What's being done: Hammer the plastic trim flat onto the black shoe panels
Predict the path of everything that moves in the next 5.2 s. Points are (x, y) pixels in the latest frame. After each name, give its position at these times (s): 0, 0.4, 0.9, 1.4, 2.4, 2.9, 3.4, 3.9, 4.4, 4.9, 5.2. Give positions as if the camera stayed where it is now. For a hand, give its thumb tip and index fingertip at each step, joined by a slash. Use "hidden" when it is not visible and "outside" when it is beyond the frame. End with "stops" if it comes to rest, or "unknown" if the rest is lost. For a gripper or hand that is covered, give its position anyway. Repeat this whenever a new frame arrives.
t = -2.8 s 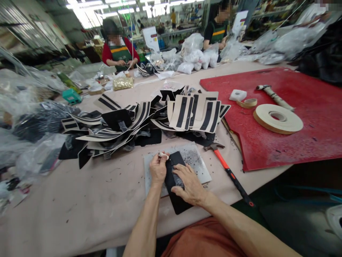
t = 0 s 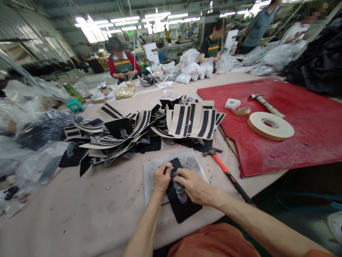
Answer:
claw hammer with orange and black handle: (227, 173) (227, 173) (227, 173) (227, 173) (202, 166) (203, 174) (219, 168) (226, 177) stops
small white-wrapped punch tool: (168, 165) (136, 162) (158, 165) (166, 164) (171, 165) (174, 167) (172, 166) (150, 163) (149, 174) (147, 186) (146, 187)
left hand: (172, 166)/(172, 165) (137, 158)/(137, 160) (160, 164)/(161, 164) (168, 163)/(168, 163) (173, 167)/(175, 167) (174, 168)/(176, 169) (174, 168)/(176, 167) (151, 162)/(153, 164) unknown
right hand: (187, 185)/(179, 179) (175, 177)/(174, 176) (174, 188)/(179, 172) (195, 172)/(195, 168) (197, 166)/(199, 169) (196, 170)/(199, 174) (210, 169)/(210, 164) (180, 177)/(173, 176) (116, 209)/(113, 197) (166, 137)/(167, 138) (169, 135)/(172, 138)

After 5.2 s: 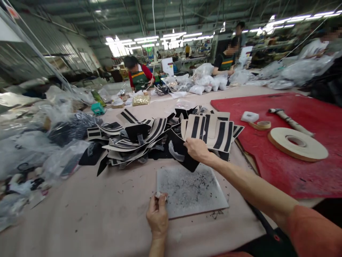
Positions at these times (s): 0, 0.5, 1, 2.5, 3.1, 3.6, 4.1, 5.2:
claw hammer with orange and black handle: (251, 207) (251, 207) (251, 207) (229, 172) (228, 185) (248, 191) stops
small white-wrapped punch tool: (160, 196) (162, 194) (180, 170) (187, 172) (187, 173) (187, 173) (156, 170) (182, 170)
black panel with plastic-wrapped trim: (182, 151) (197, 201) (197, 204) (197, 203) (197, 205) (198, 204) (203, 195) (199, 201)
left hand: (163, 195)/(163, 195) (164, 192)/(164, 193) (182, 170)/(181, 169) (189, 175)/(191, 175) (189, 175)/(192, 176) (190, 176)/(191, 174) (159, 166)/(158, 169) (185, 170)/(186, 170)
right hand: (186, 144)/(187, 147) (208, 199)/(202, 180) (198, 195)/(189, 191) (222, 174)/(223, 181) (222, 184)/(227, 189) (214, 194)/(207, 183) (202, 188)/(200, 187) (191, 192)/(194, 181)

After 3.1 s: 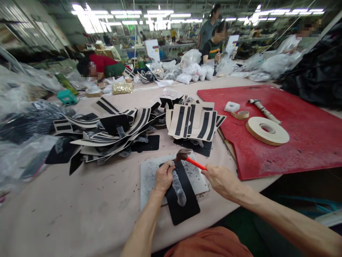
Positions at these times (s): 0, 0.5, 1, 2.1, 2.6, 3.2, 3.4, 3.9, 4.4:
claw hammer with orange and black handle: (208, 171) (226, 173) (226, 173) (226, 173) (226, 173) (227, 178) (226, 180) (211, 143) (222, 169)
small white-wrapped punch tool: (171, 163) (171, 163) (137, 163) (166, 161) (170, 161) (173, 162) stops
black panel with plastic-wrapped trim: (180, 191) (181, 191) (186, 182) (183, 188) stops
left hand: (173, 165)/(176, 165) (174, 165)/(175, 164) (140, 160)/(140, 162) (169, 160)/(170, 160) (171, 161)/(173, 161) (175, 164)/(177, 163) (176, 164)/(178, 163) stops
right hand: (203, 170)/(207, 174) (196, 180)/(190, 170) (185, 176)/(183, 175) (175, 181)/(178, 170) (174, 182)/(178, 172) (223, 175)/(224, 176) (217, 171)/(219, 176) (205, 149)/(207, 154) (218, 168)/(221, 175)

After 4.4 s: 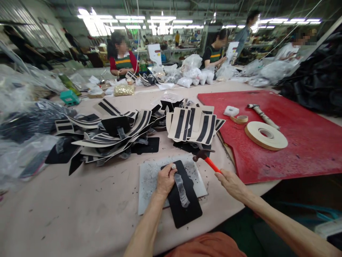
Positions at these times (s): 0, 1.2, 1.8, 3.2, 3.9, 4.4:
small white-wrapped punch tool: (173, 166) hidden (145, 183) (146, 182) (144, 181) (165, 170)
right hand: (217, 172)/(220, 180) (121, 198)/(117, 188) (168, 137)/(177, 130) (183, 110)/(181, 110) (185, 225)/(183, 224) (182, 212)/(181, 198)

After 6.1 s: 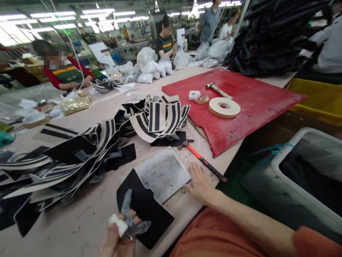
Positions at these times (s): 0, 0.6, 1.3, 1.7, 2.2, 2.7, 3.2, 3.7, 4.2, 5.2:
claw hammer with orange and black handle: (201, 158) (201, 158) (201, 158) (201, 158) (201, 158) (203, 160) (187, 156) (178, 160) (199, 156) (202, 155)
small white-wrapped punch tool: (119, 225) (153, 182) (147, 190) (145, 168) (146, 168) (149, 168) (150, 168) (151, 169) (151, 168) (102, 179)
black panel with plastic-wrapped trim: (143, 209) (162, 186) (166, 191) (166, 191) (166, 191) (167, 191) (166, 192) (165, 193) (165, 192) (162, 175)
left hand: (116, 221)/(122, 217) (153, 174)/(156, 177) (150, 183)/(150, 186) (147, 166)/(147, 166) (147, 168)/(149, 166) (152, 169)/(152, 166) (153, 170)/(155, 167) (154, 170)/(156, 168) (154, 170)/(156, 168) (103, 175)/(104, 177)
right hand: (183, 185)/(188, 165) (170, 176)/(161, 169) (162, 182)/(158, 182) (162, 183)/(156, 181) (162, 181)/(155, 181) (199, 158)/(201, 155) (179, 159)/(182, 164) (172, 155)/(179, 159) (194, 157)/(196, 153) (167, 166)/(164, 162)

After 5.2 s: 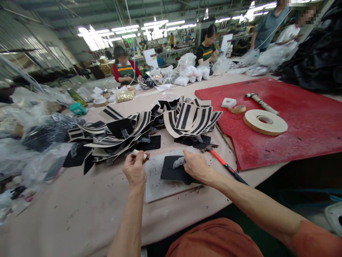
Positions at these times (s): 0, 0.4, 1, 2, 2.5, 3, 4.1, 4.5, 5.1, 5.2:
claw hammer with orange and black handle: (224, 164) (224, 164) (224, 164) (209, 156) (208, 161) (219, 160) hidden hidden (225, 171) (225, 171)
small white-wrapped punch tool: (139, 153) (168, 158) (174, 157) (179, 158) (180, 159) (179, 157) (145, 199) (125, 225) (154, 161) (154, 161)
black panel with plastic-wrapped trim: (182, 169) (186, 183) (187, 181) (188, 183) (189, 185) (189, 182) outside hidden hidden hidden
left hand: (141, 151)/(140, 153) (170, 157)/(169, 156) (175, 156)/(176, 156) (180, 160)/(182, 160) (180, 160)/(182, 159) (181, 160)/(182, 160) outside (128, 227)/(131, 223) (158, 161)/(158, 163) (158, 160)/(158, 163)
right hand: (187, 163)/(186, 158) (178, 175)/(181, 165) (177, 177)/(181, 165) (202, 157)/(204, 161) (203, 160)/(206, 163) (203, 167)/(201, 159) outside (158, 167)/(159, 163) (177, 139)/(178, 132) (175, 139)/(174, 135)

